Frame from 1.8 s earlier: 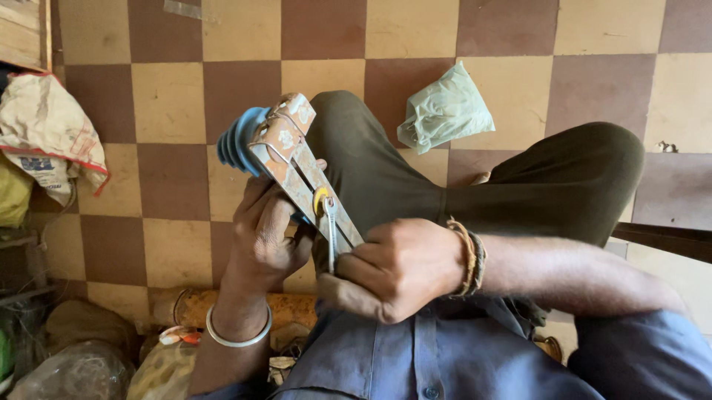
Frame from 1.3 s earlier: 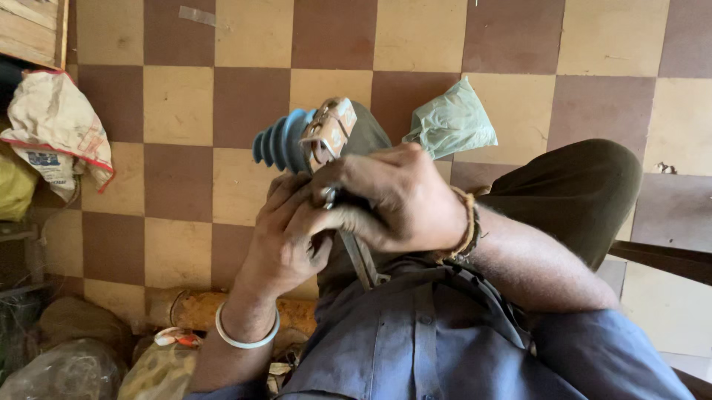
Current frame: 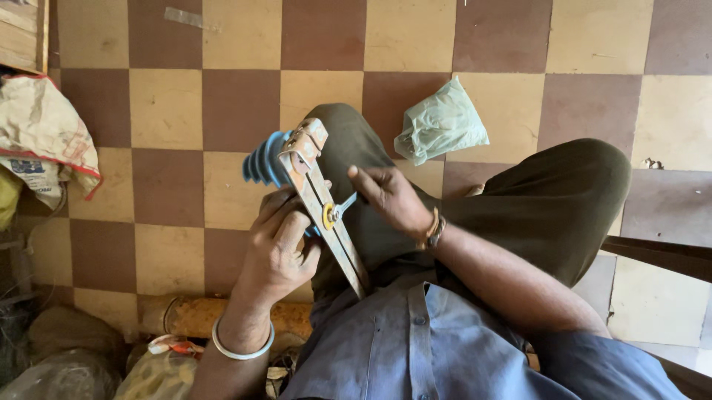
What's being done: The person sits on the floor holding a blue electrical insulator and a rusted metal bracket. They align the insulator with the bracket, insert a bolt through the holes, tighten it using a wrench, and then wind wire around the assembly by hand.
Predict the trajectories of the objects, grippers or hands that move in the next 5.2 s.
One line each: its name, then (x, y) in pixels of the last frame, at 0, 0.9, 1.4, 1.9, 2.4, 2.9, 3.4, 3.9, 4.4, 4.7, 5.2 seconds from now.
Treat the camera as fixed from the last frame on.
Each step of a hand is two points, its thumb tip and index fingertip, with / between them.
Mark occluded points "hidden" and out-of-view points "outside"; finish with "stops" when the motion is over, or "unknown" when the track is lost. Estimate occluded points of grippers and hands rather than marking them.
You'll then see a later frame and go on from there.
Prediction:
blue ribbed insulator on rusty slotted bracket: (305, 186) (286, 192) (270, 195) (248, 215) (312, 200) (350, 177) (352, 185) (335, 151) (337, 144) (332, 141) (331, 144)
small silver wrench: (348, 202) (350, 240) hidden hidden hidden hidden hidden hidden hidden hidden hidden
left hand: (316, 230)/(316, 215) (308, 208)/(309, 196) (247, 222)/(278, 192) (247, 221)/(264, 194) (306, 188)/(346, 169) (308, 193)/(366, 151) (324, 212)/(353, 168) (298, 164)/(346, 135) (358, 183)/(317, 152) (370, 177)/(348, 150) (372, 173)/(364, 143)
right hand: (352, 173)/(368, 200) (369, 259)/(379, 286) (427, 163)/(444, 155) (448, 173)/(439, 162) (412, 222)/(417, 210) (341, 218)/(372, 175) (349, 220)/(377, 178) (335, 201)/(363, 149) (360, 181)/(370, 144) (372, 184)/(368, 148) (366, 182)/(366, 149)

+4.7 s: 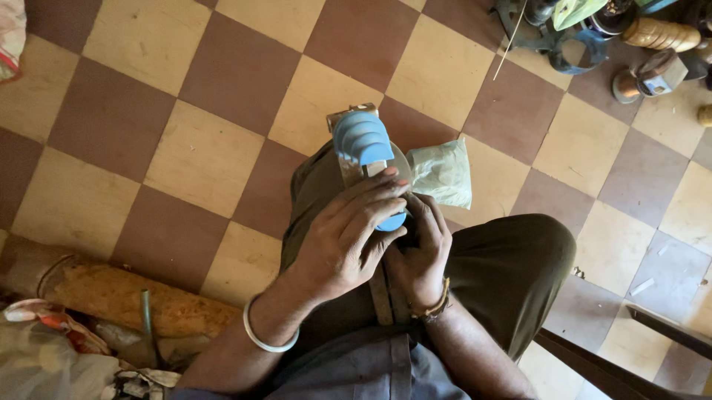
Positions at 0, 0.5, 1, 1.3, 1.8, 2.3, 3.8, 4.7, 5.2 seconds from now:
blue ribbed insulator on rusty slotted bracket: (372, 172) (369, 175) (360, 178) (365, 175) (368, 173) (370, 171) (375, 198) (374, 201) (370, 188)
short thin wooden stick: hidden hidden hidden hidden (454, 195) (399, 191) (392, 179) (390, 182) (389, 184)
left hand: (404, 228)/(400, 197) (405, 225)/(415, 195) (400, 218)/(403, 193) (402, 219)/(406, 193) (408, 220)/(394, 196) (409, 220)/(394, 189) (379, 178)/(412, 158) (384, 175)/(413, 159) (367, 172)/(386, 118)
right hand: (387, 227)/(400, 191) (384, 224)/(399, 193) (382, 217)/(388, 200) (382, 220)/(394, 192) (454, 195)/(449, 165) (402, 185)/(403, 170) (389, 187)/(403, 193) (388, 186)/(402, 192) (414, 198)/(400, 185)

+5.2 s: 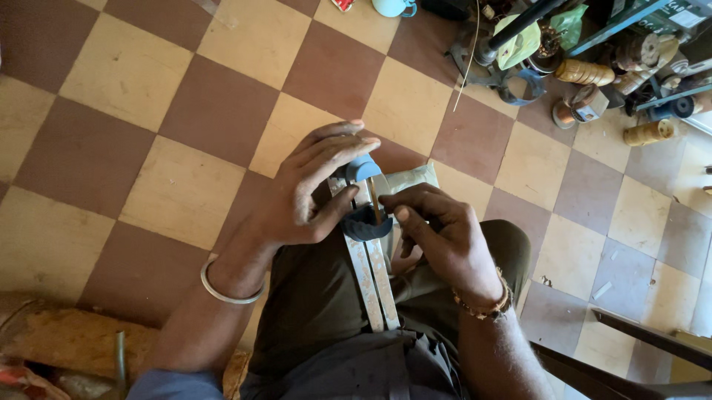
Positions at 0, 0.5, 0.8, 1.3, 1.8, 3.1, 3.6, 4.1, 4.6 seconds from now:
blue ribbed insulator on rusty slotted bracket: (358, 203) (351, 197) (363, 222) (397, 261) (375, 212) (361, 200) (361, 207) (363, 221) (369, 282)
short thin wooden stick: (374, 200) (372, 201) (385, 233) (425, 282) (401, 215) (393, 206) (386, 213) (388, 232) (423, 280)
left hand: (355, 190)/(370, 142) (304, 126)/(336, 128) (321, 146)/(353, 142) (363, 193)/(379, 167) (339, 184)/(325, 158) (400, 239)/(392, 238) (322, 229)/(306, 176) (329, 157)/(362, 137) (309, 256)/(317, 220)
right hand: (397, 211)/(383, 201) (382, 224)/(375, 217) (396, 258)/(392, 250) (433, 305)/(425, 297) (404, 232)/(395, 229) (396, 218)/(390, 220) (401, 258)/(396, 227) unknown

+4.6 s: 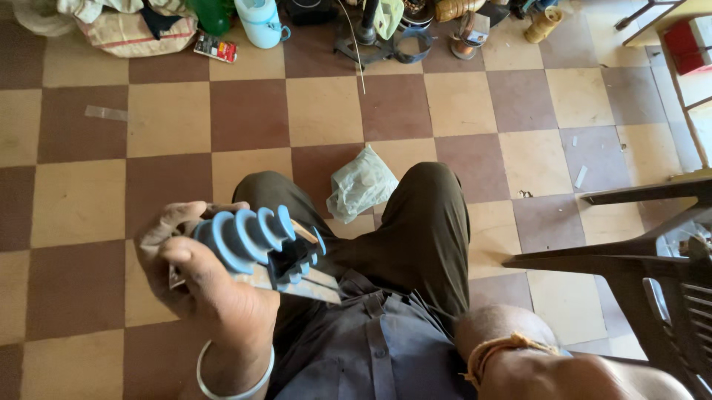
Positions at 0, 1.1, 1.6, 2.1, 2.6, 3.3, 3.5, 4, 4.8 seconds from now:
blue ribbed insulator on rusty slotted bracket: (258, 253) (349, 230) (334, 230) (339, 226) (325, 227) (328, 241) (335, 247) (326, 238) (326, 235)
thin copper wire: hidden hidden hidden hidden (320, 240) (344, 202) (363, 178) (414, 218) (377, 232)
left hand: (177, 251)/(195, 227) (323, 195)/(332, 197) (323, 201)/(311, 158) (326, 174)/(321, 168) (312, 178)/(301, 182) (310, 195)/(302, 200) (319, 202)/(308, 209) (305, 192)/(291, 197) (304, 192)/(293, 198)
right hand: outside (323, 177)/(314, 177) (326, 182)/(315, 175) (344, 182)/(341, 167) (339, 262)/(332, 248) (350, 203)/(341, 196) (358, 166)/(350, 159) (410, 243)/(408, 243) (366, 216)/(361, 210)

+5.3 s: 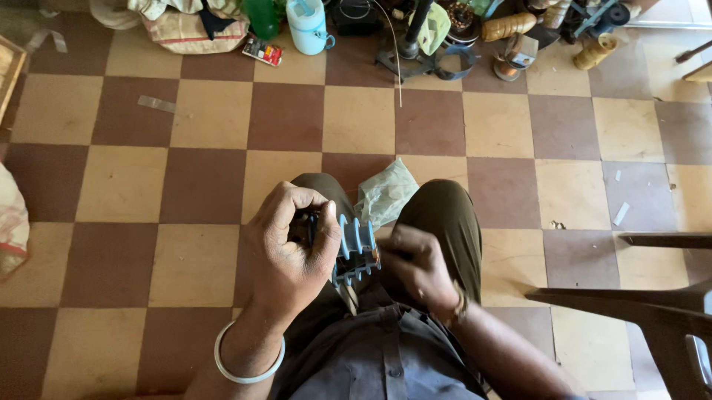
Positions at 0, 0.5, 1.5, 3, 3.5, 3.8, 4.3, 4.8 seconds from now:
blue ribbed insulator on rusty slotted bracket: (347, 249) (342, 245) (332, 248) (334, 248) (347, 249) (351, 254) (374, 257) (382, 263)
short thin wooden stick: (375, 254) (372, 252) (365, 252) (363, 250) (377, 258) (382, 262) (398, 261) (399, 257)
thin copper wire: (378, 256) (374, 261) (377, 276) (398, 290) (388, 281) (393, 287) (403, 288) (410, 272)
left hand: (330, 205)/(320, 208) (324, 202)/(314, 205) (316, 204)/(305, 207) (318, 202)/(310, 208) (333, 197)/(323, 201) (339, 215)/(325, 218) (370, 211)/(356, 211) (363, 222)/(361, 225)
right hand: (375, 255)/(369, 247) (381, 282)/(378, 274) (383, 232)/(385, 227) outside unknown

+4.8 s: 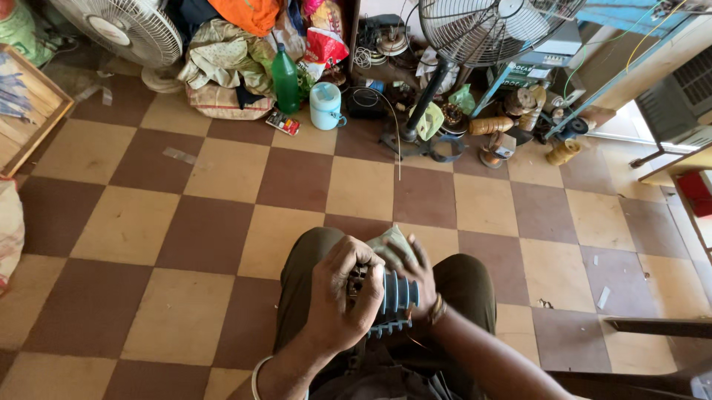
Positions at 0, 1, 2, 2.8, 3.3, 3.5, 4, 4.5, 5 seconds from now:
blue ribbed insulator on rusty slotted bracket: (388, 303) (384, 288) (389, 284) (385, 285) (387, 289) (383, 287) (390, 290) (399, 305) (381, 285)
short thin wooden stick: (403, 301) (404, 295) hidden (405, 290) (411, 292) (409, 289) (411, 296) (421, 314) (401, 292)
thin copper wire: (409, 322) (407, 309) (415, 311) (403, 309) (404, 305) (405, 298) (407, 315) (418, 330) (379, 342)
left hand: (374, 265)/(372, 268) (366, 246)/(371, 252) (384, 243)/(392, 249) (383, 249)/(391, 252) (385, 253)/(392, 258) (381, 251)/(388, 256) (390, 255)/(398, 257) (399, 267)/(396, 263) (370, 243)/(373, 247)
right hand: (383, 291)/(380, 265) (397, 367)/(391, 352) (458, 296)/(435, 278) (401, 327)/(404, 314) (402, 281)/(400, 273) (408, 300)/(409, 290) (424, 293)/(426, 283) (412, 239)/(397, 221) (402, 383)/(391, 371)

